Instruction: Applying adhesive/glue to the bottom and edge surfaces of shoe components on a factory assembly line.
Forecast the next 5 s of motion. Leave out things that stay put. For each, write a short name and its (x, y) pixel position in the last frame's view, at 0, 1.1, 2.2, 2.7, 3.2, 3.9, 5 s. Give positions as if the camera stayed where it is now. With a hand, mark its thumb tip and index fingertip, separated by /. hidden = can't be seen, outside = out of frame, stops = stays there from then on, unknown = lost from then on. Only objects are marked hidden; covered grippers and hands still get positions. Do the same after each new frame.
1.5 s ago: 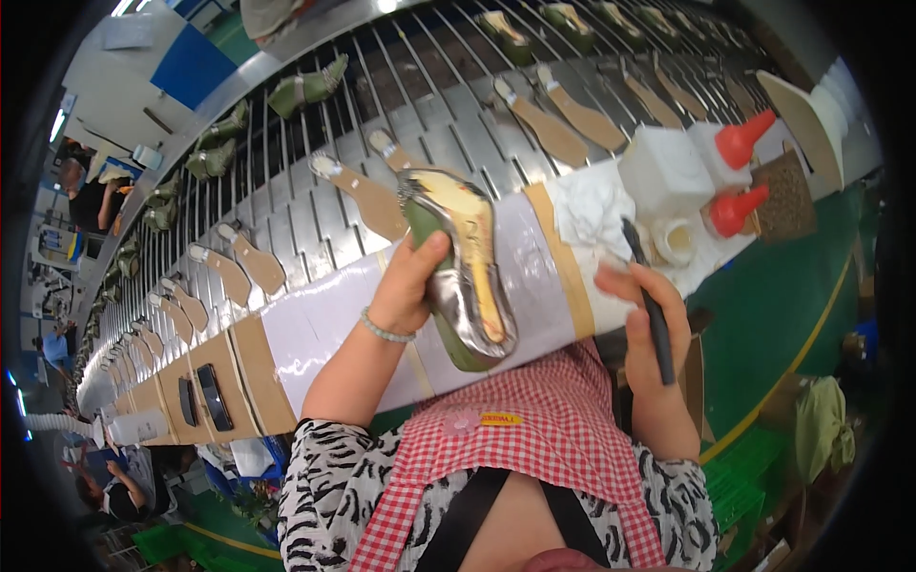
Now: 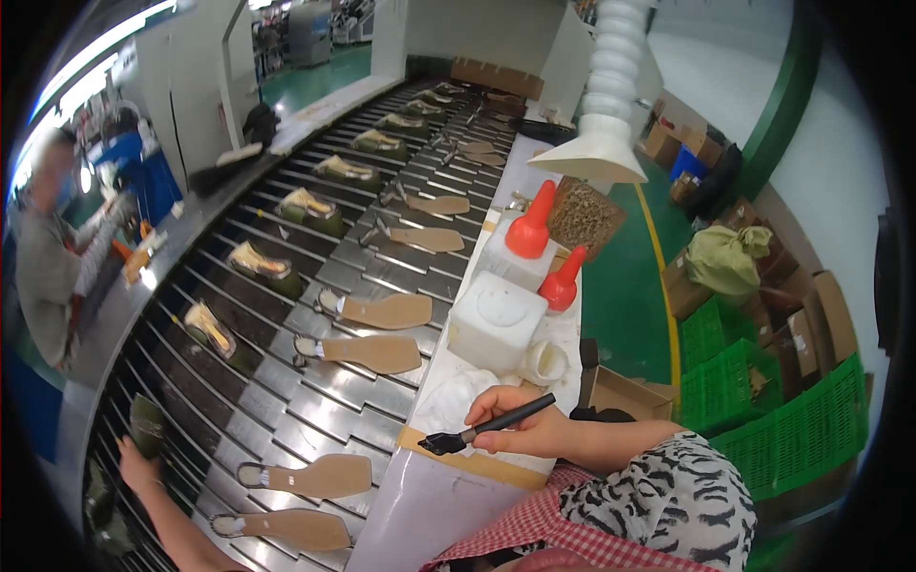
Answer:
black glue brush: (490, 425) (580, 329) (561, 340) (616, 382) (596, 524) (607, 483) (614, 525)
green and silver shoe on last: (146, 426) (409, 571) (445, 571) (514, 540) (515, 550) (457, 567) (534, 551)
left hand: (152, 463)/(122, 434) (425, 565)/(365, 549) (469, 539)/(410, 534) (495, 531)/(467, 533) (496, 540)/(475, 543) outside/(444, 534) outside/(528, 526)
right hand: (479, 439)/(469, 422) (578, 339)/(579, 325) (580, 328)/(573, 331) (627, 376)/(613, 378) (585, 542)/(582, 533) (616, 481)/(596, 473) (598, 543)/(599, 533)

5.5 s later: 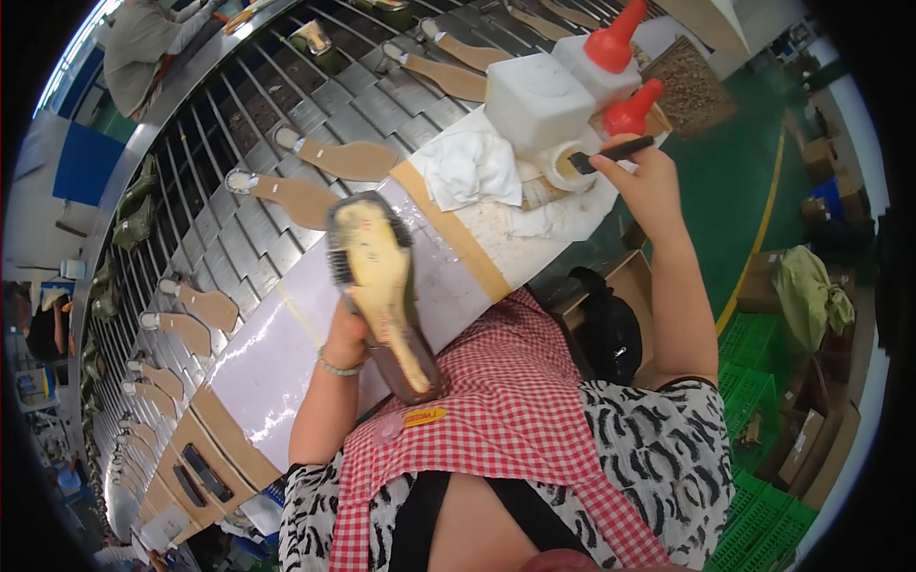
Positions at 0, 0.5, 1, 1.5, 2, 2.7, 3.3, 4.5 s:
black glue brush: (611, 153) (618, 158) (598, 163) (647, 154) (486, 316) (491, 334) (509, 327) (484, 301)
green and silver shoe on last: (381, 293) (355, 301) (357, 299) (413, 293) (425, 301) (434, 313) (384, 296) (386, 353)
left hand: (351, 323)/(394, 268) (313, 325)/(375, 261) (300, 318)/(379, 265) (346, 272)/(425, 265) (367, 272)/(434, 264) (381, 287)/(442, 267) (342, 308)/(391, 262) (445, 400)/(379, 320)
right hand: (600, 160)/(609, 151) (614, 158)/(614, 153) (617, 158)/(610, 172) (680, 167)/(661, 153) (473, 343)/(466, 318) (471, 354)/(472, 332) (502, 350)/(494, 324) (461, 314)/(465, 296)

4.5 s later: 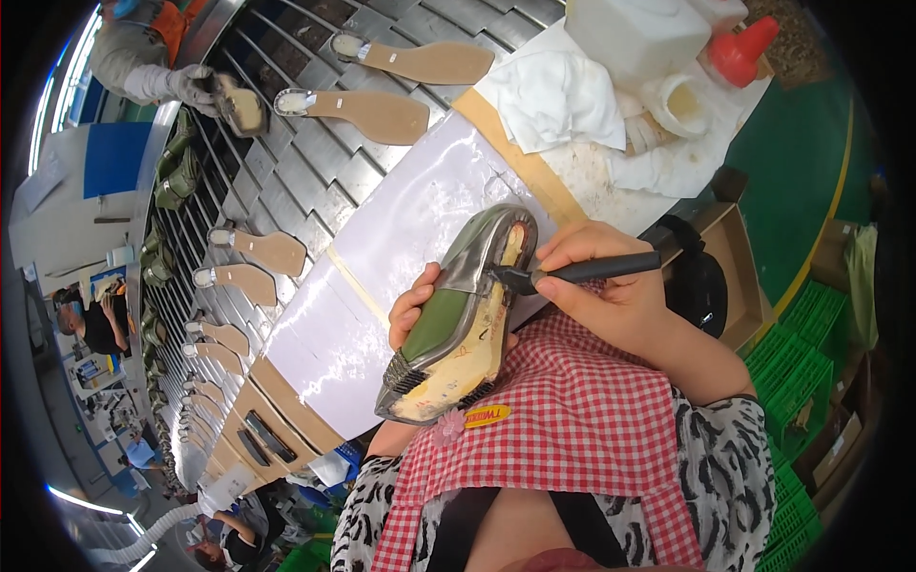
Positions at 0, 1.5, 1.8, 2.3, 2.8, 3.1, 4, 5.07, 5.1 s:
black glue brush: (575, 272) (681, 215) (646, 159) (651, 159) (738, 150) (735, 124) (731, 140) (559, 410) (559, 418)
green and silver shoe on last: (458, 317) outside (256, 8) (288, 10) stops
green and silver shoe on last: (178, 147) (178, 147) (178, 147) (239, 111) (267, 260) (362, 296) (349, 283) (466, 344) (466, 345)
left hand: (521, 376)/(450, 291) (234, 0)/outside (244, 20)/(247, 12) (251, 125)/(216, 120) (166, 280)/(187, 247) (259, 242)/(295, 247) (402, 287)/(357, 260) (505, 344)/(419, 304) (506, 344)/(419, 304)
right hand: (547, 285)/(554, 265) (657, 234)/(663, 201) (635, 178)/(638, 149) (651, 165)/(645, 141) (731, 159)/(743, 136) (728, 135)/(737, 118) (754, 145)/(743, 137) (525, 417)/(524, 401) (523, 423)/(521, 409)

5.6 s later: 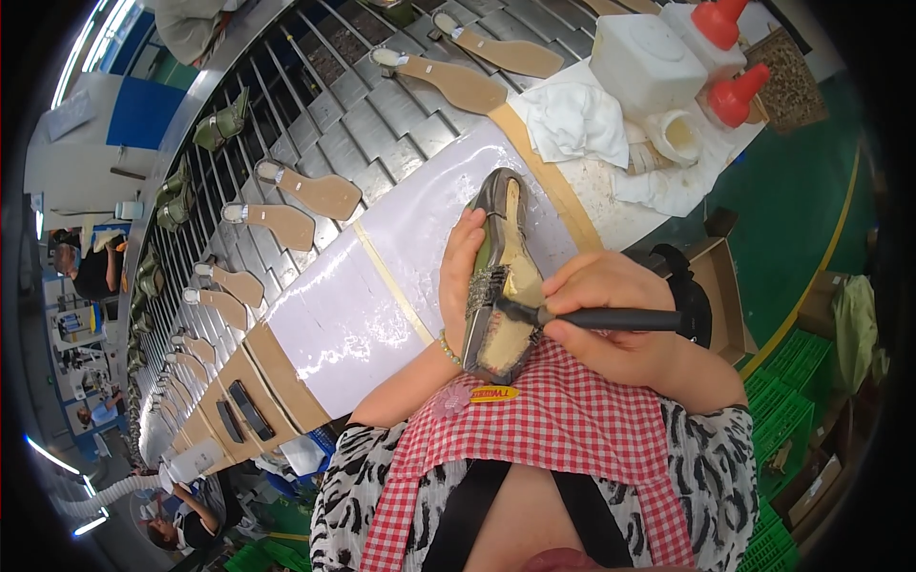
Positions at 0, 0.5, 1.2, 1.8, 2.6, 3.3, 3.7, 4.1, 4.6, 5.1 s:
black glue brush: (590, 317) (603, 260) (591, 255) (596, 297) (625, 244) (706, 139) (717, 153) (722, 148) (604, 304) (585, 331)
green and silver shoe on last: (501, 277) (488, 282) (500, 269) (507, 277) (527, 279) (430, 255) (436, 259) (444, 261) (489, 272) (494, 274)
left hand: (530, 284)/(476, 229) (511, 268)/(470, 226) (510, 313)/(520, 257) (516, 319)/(527, 274) (524, 332)/(544, 274) (380, 244)/(440, 227) (386, 246)/(447, 231) (405, 228)/(452, 216) (466, 233)/(496, 222) (477, 240)/(504, 226)
right hand: (558, 322)/(565, 300) (580, 269)/(582, 246) (555, 266)/(565, 238) (561, 298)/(574, 278) (597, 257)/(601, 237) (699, 154)/(705, 144) (733, 153)/(723, 147) (740, 156)/(733, 156) (581, 326)/(581, 298) (554, 347)/(560, 328)

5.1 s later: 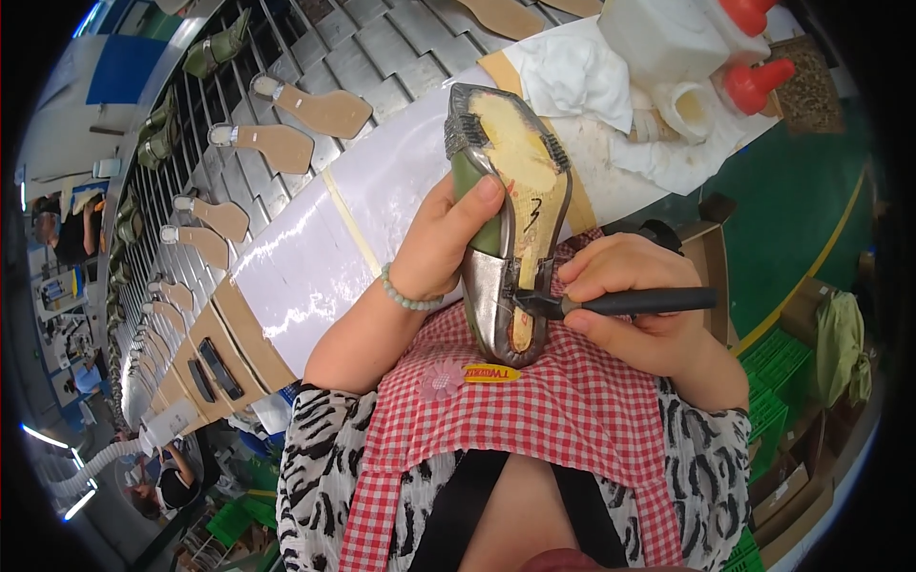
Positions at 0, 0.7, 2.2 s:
black glue brush: (613, 302) (627, 298) (581, 220)
green and silver shoe on last: (508, 222) (486, 209) (462, 265)
left hand: (492, 178)/(520, 169) (457, 165)/(486, 153) (505, 290)/(436, 231)
right hand: (573, 316)/(585, 295) (598, 325)/(605, 298) (552, 236)/(556, 219)

